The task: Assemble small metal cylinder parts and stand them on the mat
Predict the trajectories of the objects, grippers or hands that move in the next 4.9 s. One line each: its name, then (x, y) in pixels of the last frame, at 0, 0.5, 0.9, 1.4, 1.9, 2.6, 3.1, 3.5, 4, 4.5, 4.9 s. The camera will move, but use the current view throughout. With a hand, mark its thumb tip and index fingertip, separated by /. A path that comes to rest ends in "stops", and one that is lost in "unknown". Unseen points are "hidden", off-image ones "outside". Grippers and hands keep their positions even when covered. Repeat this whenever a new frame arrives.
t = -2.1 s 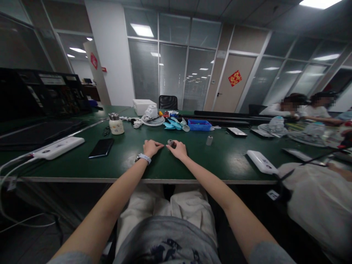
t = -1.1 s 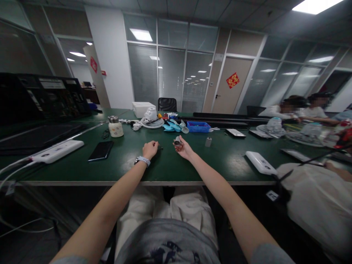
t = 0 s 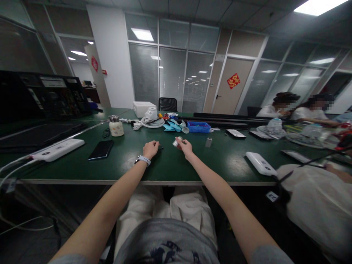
small silver metal cylinder: (177, 142) (179, 139) (215, 136) (217, 143) stops
small silver metal cylinder: (208, 142) (208, 142) (208, 142) (208, 142) (208, 142) (208, 142) (208, 142) (208, 142) (206, 141) (168, 144) (168, 145)
left hand: (158, 142)/(159, 146) (158, 142)/(159, 146) (159, 142)/(159, 146) (158, 142)/(159, 146) (158, 142)/(159, 145) (158, 142)/(159, 146) (158, 142)/(159, 145) (158, 142)/(159, 146) (159, 142)/(159, 145) (166, 141)/(167, 142) (162, 138)/(161, 140)
right hand: (176, 138)/(179, 142) (176, 141)/(179, 137) (213, 134)/(218, 133) (214, 142)/(222, 141) (165, 147)/(167, 143) (215, 136)/(215, 136) (221, 138)/(221, 139) (214, 138)/(219, 135) (202, 141)/(207, 140) (163, 147)/(166, 144) (164, 146)/(170, 145)

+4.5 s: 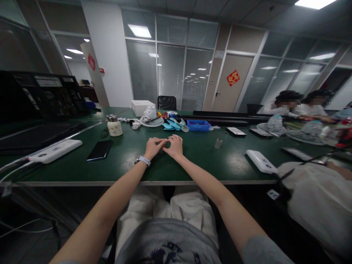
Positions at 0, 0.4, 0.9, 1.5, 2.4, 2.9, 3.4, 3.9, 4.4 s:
small silver metal cylinder: (168, 143) (168, 144) (173, 143) (184, 143) (178, 142) (178, 144) (179, 143) (180, 143) (191, 140)
left hand: (166, 141)/(166, 141) (161, 138)/(161, 139) (165, 147)/(162, 146) (166, 147)/(160, 145) stops
right hand: (163, 146)/(166, 143) (164, 146)/(169, 145) (173, 140)/(174, 141) (187, 138)/(181, 138) (179, 140)/(178, 138) (175, 145)/(181, 137) (176, 145)/(180, 137) (174, 146)/(179, 138) (186, 144)/(191, 139)

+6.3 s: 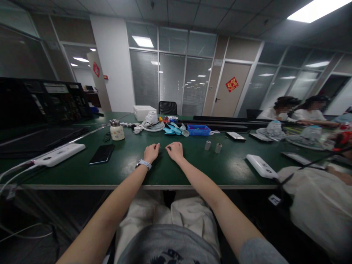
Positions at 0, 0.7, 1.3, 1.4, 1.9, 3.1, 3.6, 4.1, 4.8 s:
small silver metal cylinder: (218, 148) hidden hidden hidden (218, 146) (167, 149) (169, 150) (179, 147) (211, 137)
right hand: (167, 147)/(167, 147) (210, 140)/(209, 140) (211, 140)/(210, 142) (212, 140)/(211, 141) (216, 149)/(222, 147) (163, 153)/(168, 149) (165, 151)/(169, 150) (179, 141)/(175, 147) (208, 134)/(212, 137)

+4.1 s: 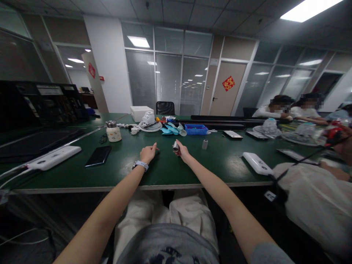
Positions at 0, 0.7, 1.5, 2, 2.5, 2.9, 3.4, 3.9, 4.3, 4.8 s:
small silver metal cylinder: (176, 147) (208, 136) (211, 142) (213, 146) stops
small silver metal cylinder: (205, 144) (205, 144) (205, 144) (205, 144) (205, 144) (205, 144) (205, 144) (195, 141) (165, 147) (169, 147)
left hand: (157, 143)/(158, 150) (157, 144)/(158, 151) (154, 143)/(156, 148) (153, 143)/(154, 148) (154, 143)/(154, 148) (154, 143)/(155, 148) (154, 144)/(155, 148) (158, 144)/(157, 147) (164, 145)/(163, 144) (161, 150)/(158, 151)
right hand: (176, 140)/(173, 147) (205, 133)/(209, 136) (210, 137)/(214, 134) (157, 151)/(159, 151) (215, 138)/(216, 138) (215, 140)/(216, 141) (208, 139)/(212, 138) (192, 142)/(195, 141) (161, 149)/(163, 146) (165, 148)/(169, 147)

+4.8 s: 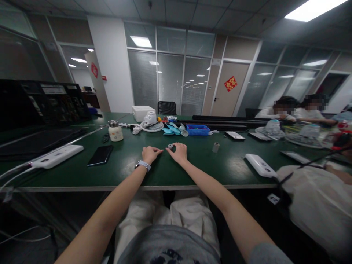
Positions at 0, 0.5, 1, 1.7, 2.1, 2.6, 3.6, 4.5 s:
small silver metal cylinder: (171, 147) (171, 148) (179, 145) (206, 144) stops
left hand: (163, 150)/(160, 151) (163, 149)/(160, 149) (159, 145)/(159, 150) (160, 146)/(159, 149) (156, 144)/(156, 147) (153, 146)/(157, 150) (154, 149)/(157, 152) (154, 149)/(157, 153)
right hand: (167, 148)/(171, 147) (169, 147)/(171, 148) (180, 138)/(179, 141) (206, 143)/(209, 142) (180, 143)/(182, 138) (172, 145)/(174, 145) (211, 138)/(211, 140) (209, 138)/(209, 140)

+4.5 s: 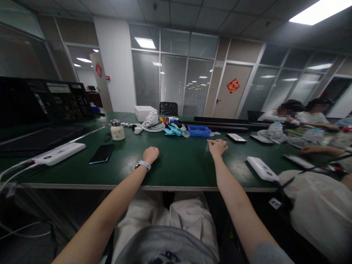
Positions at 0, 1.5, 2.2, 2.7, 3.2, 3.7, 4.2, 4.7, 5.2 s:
small silver metal cylinder: hidden (207, 141) (164, 149) (164, 149) (169, 148) (176, 145) (178, 144) (179, 147) (181, 147)
left hand: (155, 149)/(158, 153) (156, 148)/(159, 152) (164, 144)/(165, 145) (161, 143)/(160, 144) (161, 149)/(158, 148) (155, 143)/(155, 148) stops
right hand: (210, 140)/(210, 142) (204, 142)/(209, 141) (160, 152)/(163, 149) (161, 152)/(167, 151) (167, 148)/(172, 148) (178, 141)/(176, 144) (181, 139)/(178, 143) stops

